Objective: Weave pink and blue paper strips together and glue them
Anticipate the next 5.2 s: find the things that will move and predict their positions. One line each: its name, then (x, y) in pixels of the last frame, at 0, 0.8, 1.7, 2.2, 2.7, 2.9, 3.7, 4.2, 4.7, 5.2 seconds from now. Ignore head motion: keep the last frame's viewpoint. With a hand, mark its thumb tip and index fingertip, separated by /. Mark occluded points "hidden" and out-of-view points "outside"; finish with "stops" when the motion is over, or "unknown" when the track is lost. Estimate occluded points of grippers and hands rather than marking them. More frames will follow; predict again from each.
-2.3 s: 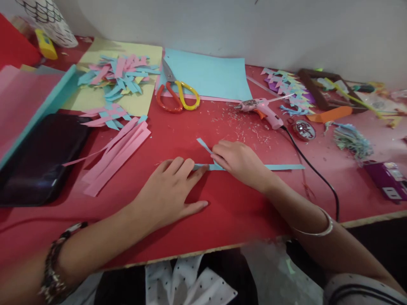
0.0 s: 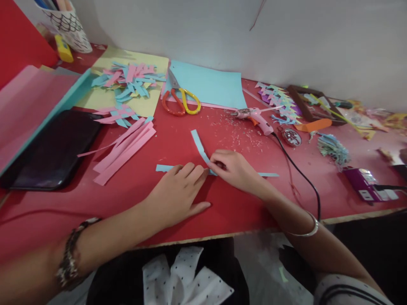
light blue paper strip: (202, 150) (214, 147) (198, 151) (196, 150) (208, 147) (207, 147) (218, 149) (227, 149) (212, 145) (219, 142)
light blue paper strip: (212, 172) (217, 173) (182, 169) (186, 169) (189, 171) (191, 170) (185, 175) (177, 182) (162, 185) (165, 184)
left hand: (208, 201)/(204, 173) (212, 202)/(210, 172) (202, 205)/(197, 180) (202, 205)/(201, 176) (209, 211)/(210, 179) (213, 212)/(210, 176) (214, 211)/(212, 179) (207, 214)/(207, 182) (210, 209)/(208, 180) (218, 209)/(218, 182)
right hand: (209, 164)/(215, 170) (216, 157)/(223, 164) (203, 171)/(207, 177) (204, 166)/(210, 174) (211, 169)/(221, 174) (213, 170)/(222, 179) (224, 173)/(231, 181) (231, 166)/(240, 175) (224, 176)/(229, 182) (224, 172)/(232, 179)

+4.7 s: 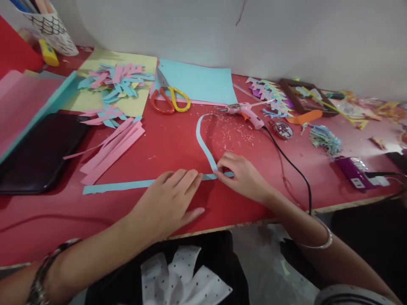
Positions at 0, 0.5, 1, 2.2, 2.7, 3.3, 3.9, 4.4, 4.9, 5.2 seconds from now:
light blue paper strip: (202, 141) (209, 138) (226, 136) (268, 119) (203, 129) (217, 137) (195, 156) (188, 156) stops
light blue paper strip: (151, 183) (155, 182) (156, 183) (155, 160) (127, 159) (165, 163) stops
left hand: (201, 204)/(199, 176) (209, 204)/(209, 178) (209, 203)/(209, 177) (191, 195)/(196, 172) (189, 152)/(184, 163) (172, 144)/(180, 143) (180, 155)/(187, 156) (183, 149)/(186, 150) (185, 160)/(189, 151) (185, 161)/(186, 148)
right hand: (215, 172)/(220, 177) (215, 168)/(223, 174) (227, 161)/(238, 169) (251, 142)/(257, 152) (192, 138)/(196, 141) (238, 114)/(235, 110) (199, 142)/(200, 154) (189, 151)/(197, 158) (188, 156)/(196, 163) (188, 153)/(198, 162)

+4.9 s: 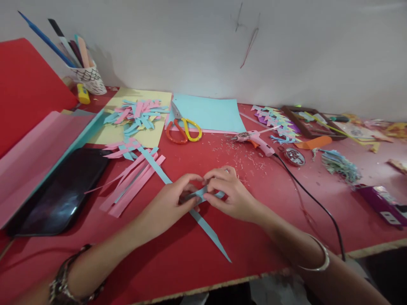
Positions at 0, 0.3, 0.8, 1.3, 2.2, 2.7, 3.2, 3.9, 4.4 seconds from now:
light blue paper strip: (203, 194) (204, 193) (208, 188) (208, 187) (207, 184) (203, 170) (203, 162) (200, 162) (192, 164)
left hand: (201, 196)/(204, 185) (201, 197)/(201, 181) (201, 192)/(199, 190) (202, 194)/(200, 195) (195, 184)/(195, 193) (179, 169)/(180, 176) (172, 162)/(174, 168) (170, 158)/(169, 164) (134, 136)/(139, 136)
right hand: (204, 191)/(211, 198) (203, 188)/(213, 196) (206, 185)/(217, 190) (208, 182)/(218, 188) (205, 181)/(207, 188) (217, 169)/(219, 176) (229, 155)/(232, 167) (230, 160)/(236, 173) (225, 158)/(226, 163)

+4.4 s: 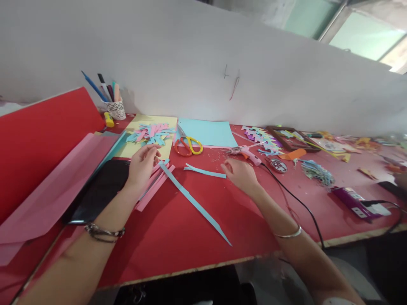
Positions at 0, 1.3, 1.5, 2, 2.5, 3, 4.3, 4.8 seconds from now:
light blue paper strip: (189, 197) (203, 168) (194, 189) (203, 200) (206, 185) (205, 190) (207, 190) (207, 187)
left hand: (157, 149)/(161, 150) (205, 178)/(211, 188) (204, 180)/(207, 193) (211, 186)/(207, 210) (199, 184)/(194, 196) (201, 189)/(199, 194) (202, 188)/(203, 192) (203, 186)/(203, 188)
right hand: (222, 166)/(224, 170) (209, 143)/(207, 143) (208, 169)/(199, 169) (205, 195)/(196, 187) (211, 181)/(213, 185) (204, 188)/(213, 197) (204, 188)/(206, 194) (205, 186)/(208, 194)

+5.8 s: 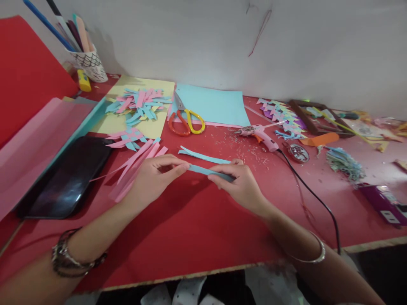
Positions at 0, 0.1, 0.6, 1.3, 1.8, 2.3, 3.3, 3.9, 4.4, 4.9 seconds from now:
light blue paper strip: (203, 171) (202, 169) (205, 156) (205, 153) (209, 150) (205, 170) (201, 189) (198, 187) (199, 183) (194, 183)
left hand: (189, 165)/(187, 172) (185, 163)/(184, 169) (173, 151)/(172, 154) (170, 149)/(169, 152) (172, 148)/(171, 143) (197, 178)/(208, 178) (210, 187)/(204, 204) (207, 187)/(201, 199) (195, 210)/(192, 200) (157, 207)/(166, 194)
right hand: (206, 174)/(205, 181) (209, 172)/(208, 179) (222, 161)/(220, 168) (236, 153)/(241, 168) (239, 150)/(238, 166) (221, 172)/(215, 165) (211, 174)/(218, 189) (208, 170)/(215, 185) (214, 163)/(218, 176) (212, 163)/(216, 175)

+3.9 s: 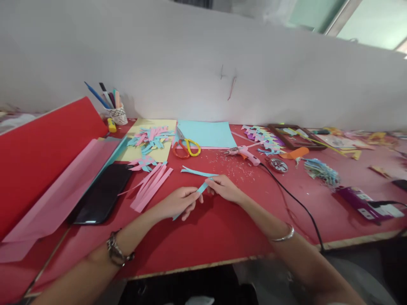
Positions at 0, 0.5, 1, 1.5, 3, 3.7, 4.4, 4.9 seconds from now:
light blue paper strip: (196, 194) (196, 190) (194, 192) (193, 189) (202, 178) (203, 176) (207, 174) (187, 170)
folded pink paper strip: hidden hidden hidden hidden hidden (152, 178) (161, 174) (154, 173)
left hand: (203, 192)/(199, 203) (194, 207)/(193, 204) (169, 203)/(173, 199) (149, 194)/(157, 193) (161, 184)/(160, 174) (157, 171)/(157, 175) (166, 176)/(161, 183) (168, 158)/(166, 167)
right hand: (203, 180)/(210, 192) (206, 174)/(211, 185) (205, 174)/(210, 184) (206, 173)/(212, 184) (213, 166)/(215, 170) (216, 166)/(217, 169) (220, 157)/(224, 162) (187, 158)/(188, 149)

